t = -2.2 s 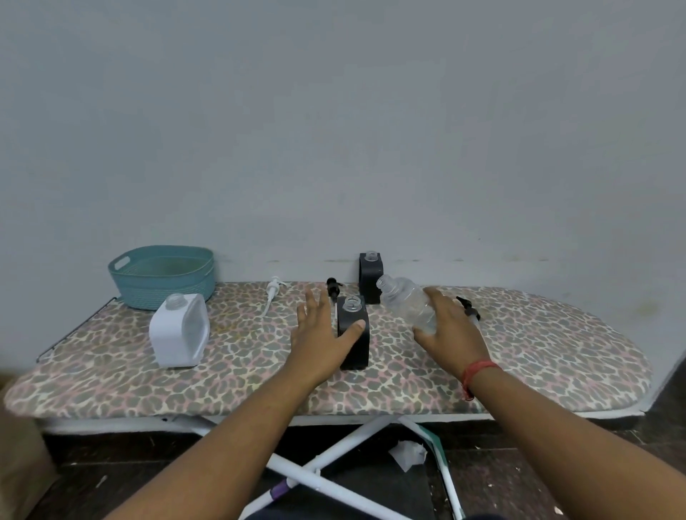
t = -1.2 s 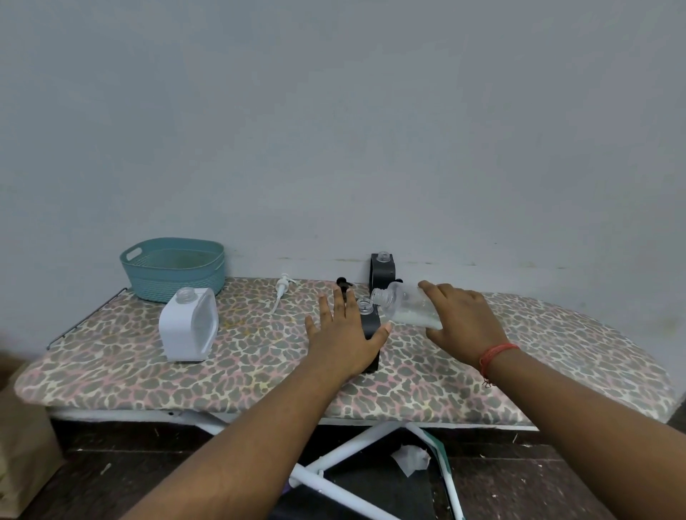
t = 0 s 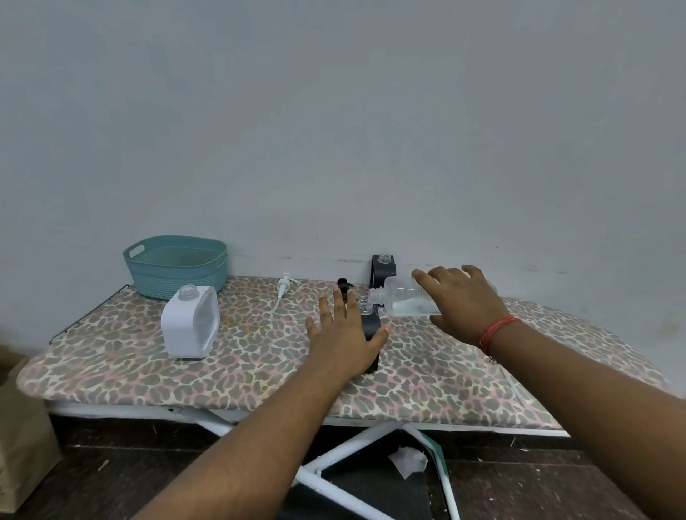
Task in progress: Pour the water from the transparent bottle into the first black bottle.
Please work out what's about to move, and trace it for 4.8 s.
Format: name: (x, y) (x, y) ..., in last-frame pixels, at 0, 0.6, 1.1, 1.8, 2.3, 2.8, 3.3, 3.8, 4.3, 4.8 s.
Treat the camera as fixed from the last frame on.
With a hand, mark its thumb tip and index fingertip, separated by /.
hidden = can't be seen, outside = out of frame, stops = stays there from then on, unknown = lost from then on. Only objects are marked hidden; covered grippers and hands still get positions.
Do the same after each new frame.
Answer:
transparent plastic bottle: (420, 297) (421, 296) (422, 296) (422, 295) (422, 295) (422, 294) (421, 294) (422, 294) (421, 303) (437, 292)
left hand: (387, 325)/(349, 288) (388, 325)/(349, 288) (387, 325)/(349, 288) (387, 326)/(349, 288) (388, 325)/(349, 288) (387, 325)/(349, 289) (387, 325)/(349, 289) (387, 325)/(349, 288) (387, 323)/(348, 288) (422, 318)/(393, 265)
right hand: (430, 314)/(417, 273) (431, 313)/(417, 270) (432, 312)/(417, 270) (433, 311)/(417, 269) (433, 310)/(416, 268) (434, 310)/(417, 268) (437, 308)/(417, 268) (437, 307)/(417, 268) (428, 321)/(419, 279) (423, 316)/(446, 287)

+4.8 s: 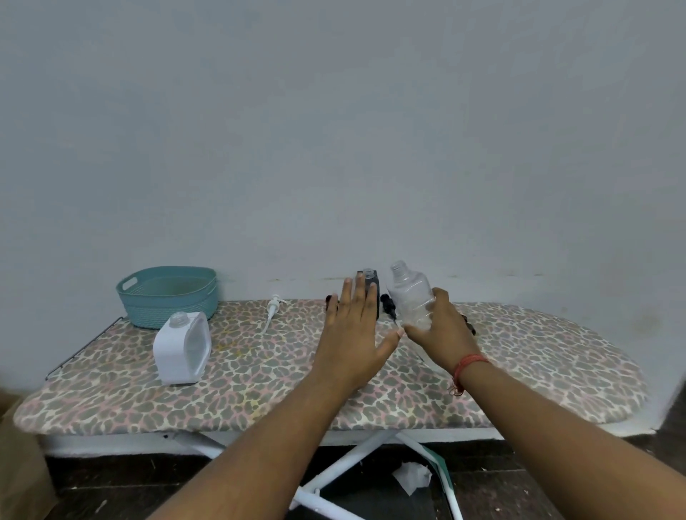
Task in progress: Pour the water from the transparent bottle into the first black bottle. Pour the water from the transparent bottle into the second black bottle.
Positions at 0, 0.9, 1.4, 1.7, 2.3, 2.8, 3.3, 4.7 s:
transparent plastic bottle: (413, 301) (464, 321) (461, 326) stops
black square bottle: (354, 345) (354, 345) (354, 345) (352, 346) (348, 347) (324, 340) (242, 341) (236, 347)
left hand: (398, 326)/(370, 279) (452, 352)/(427, 314) (463, 358)/(441, 308) (428, 344)/(404, 293) (345, 336)/(325, 318) (317, 327)/(310, 310) (228, 328)/(232, 311) (338, 303)/(316, 284)
right hand: (403, 325)/(423, 296) (433, 341)/(468, 316) (461, 347)/(509, 317) (427, 334)/(450, 309) (358, 342)/(371, 326) (322, 337)/(322, 317) (237, 347)/(239, 320) (351, 310)/(372, 292)

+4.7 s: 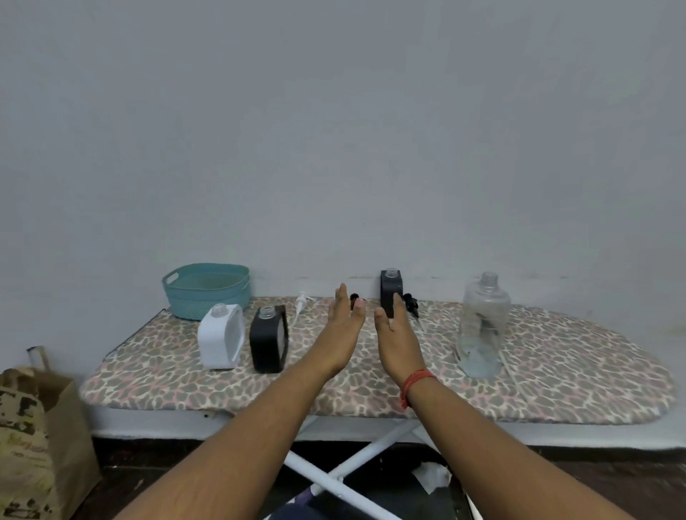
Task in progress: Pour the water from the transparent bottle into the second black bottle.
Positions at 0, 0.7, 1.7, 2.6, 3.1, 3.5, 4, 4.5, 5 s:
transparent plastic bottle: (483, 329) (483, 329) (483, 329) (483, 329) (483, 320) (478, 318) (451, 311) (439, 317) (432, 314)
black square bottle: (391, 291) (392, 285) (385, 334) stops
left hand: (366, 297)/(344, 280) (385, 278)/(380, 278) (380, 323)/(378, 319) (457, 324)/(436, 299) (470, 329)/(450, 311) (470, 326)/(448, 299) (403, 307)/(370, 276) (406, 325)/(366, 294) (404, 329)/(365, 298)
right hand: (377, 305)/(396, 289) (392, 299)/(393, 282) (386, 359)/(379, 323) (482, 347)/(503, 324) (461, 334)/(498, 317) (462, 333)/(488, 315) (452, 336)/(469, 301) (453, 345)/(452, 303) (449, 337)/(440, 296)

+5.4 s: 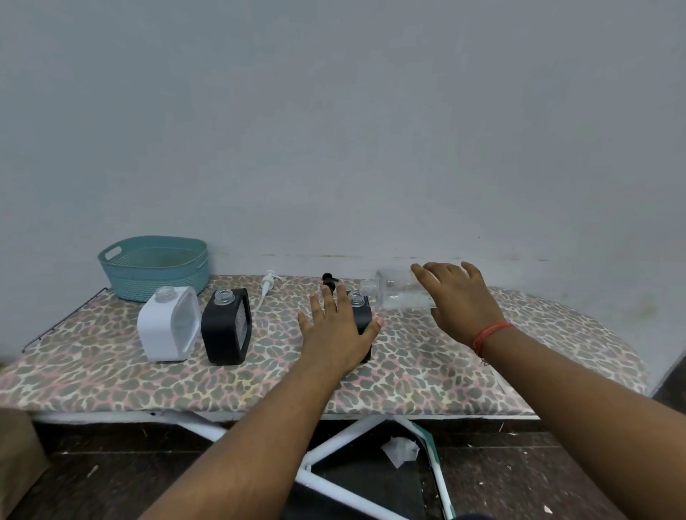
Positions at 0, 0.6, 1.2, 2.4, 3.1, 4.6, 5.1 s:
transparent plastic bottle: (416, 289) (414, 283) (414, 280) (412, 279) (411, 278) (408, 273) (411, 298)
left hand: (380, 317)/(337, 282) (379, 317)/(337, 283) (379, 319)/(338, 284) (379, 320)/(338, 284) (378, 319)/(338, 284) (379, 317)/(337, 284) (378, 302)/(341, 273)
right hand: (441, 309)/(420, 270) (447, 296)/(416, 264) (449, 291)/(416, 263) (451, 286)/(414, 260) (452, 284)/(413, 260) (450, 273)/(410, 252) (425, 323)/(422, 280)

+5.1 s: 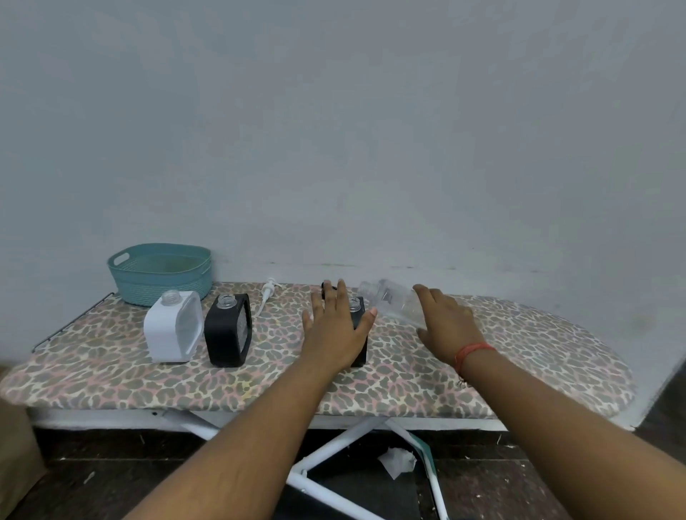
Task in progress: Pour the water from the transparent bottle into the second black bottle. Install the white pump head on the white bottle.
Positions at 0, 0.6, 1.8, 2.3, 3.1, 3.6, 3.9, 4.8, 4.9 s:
transparent plastic bottle: (405, 303) (442, 306) (449, 319) stops
black square bottle: (358, 326) (358, 326) hidden (351, 329) (289, 321) (283, 324) stops
left hand: (373, 307)/(338, 279) (440, 338)/(420, 295) (407, 348)/(391, 294) (350, 315)/(328, 301) (287, 306)/(283, 296) (277, 299)/(260, 285) (262, 271)/(246, 251) (232, 260)/(224, 238) (233, 262)/(228, 240)
right hand: (419, 328)/(416, 287) (425, 329)/(455, 303) (424, 327)/(442, 312) (360, 318)/(368, 307) (291, 315)/(294, 299) (304, 308)/(325, 291) (294, 274)/(316, 261) (259, 279)/(267, 280) (257, 287)/(263, 284)

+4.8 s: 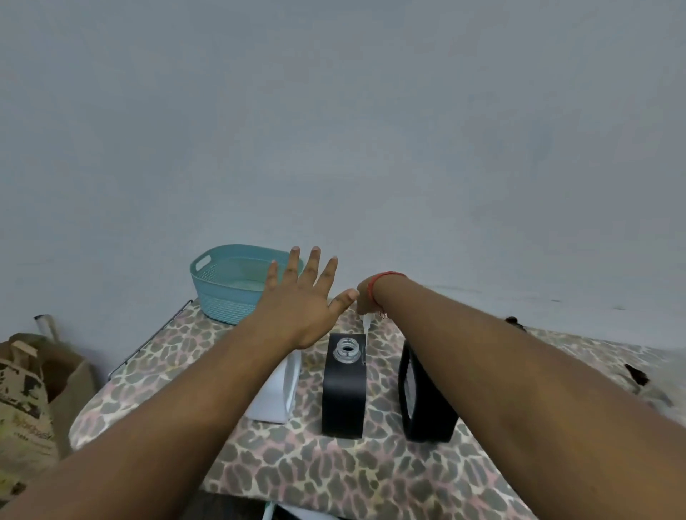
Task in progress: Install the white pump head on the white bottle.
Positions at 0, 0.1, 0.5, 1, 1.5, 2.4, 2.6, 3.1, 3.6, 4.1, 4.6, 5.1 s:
white pump head: (367, 321) (367, 322) (350, 290) (313, 222) (277, 264) (276, 321) (275, 324) (270, 327) (269, 326) (270, 327) (274, 324) (268, 324)
left hand: (353, 291)/(333, 253) (355, 294)/(337, 257) (348, 279)/(326, 240) (291, 329)/(241, 281) (302, 366)/(240, 317) (273, 365)/(239, 319) (271, 367)/(241, 321) (276, 369)/(249, 326) (273, 368)/(249, 327) (270, 368)/(251, 326) (272, 374)/(244, 322) (289, 367)/(243, 329)
right hand: (364, 305)/(371, 304) (361, 314)/(364, 309) (350, 274)/(345, 275) (307, 228)/(333, 205) (265, 273)/(296, 240) (270, 332)/(276, 311) (267, 333)/(276, 310) (261, 337)/(276, 332) (262, 342)/(295, 304) (264, 340)/(291, 311) (255, 325)/(286, 305) (256, 332)/(257, 324)

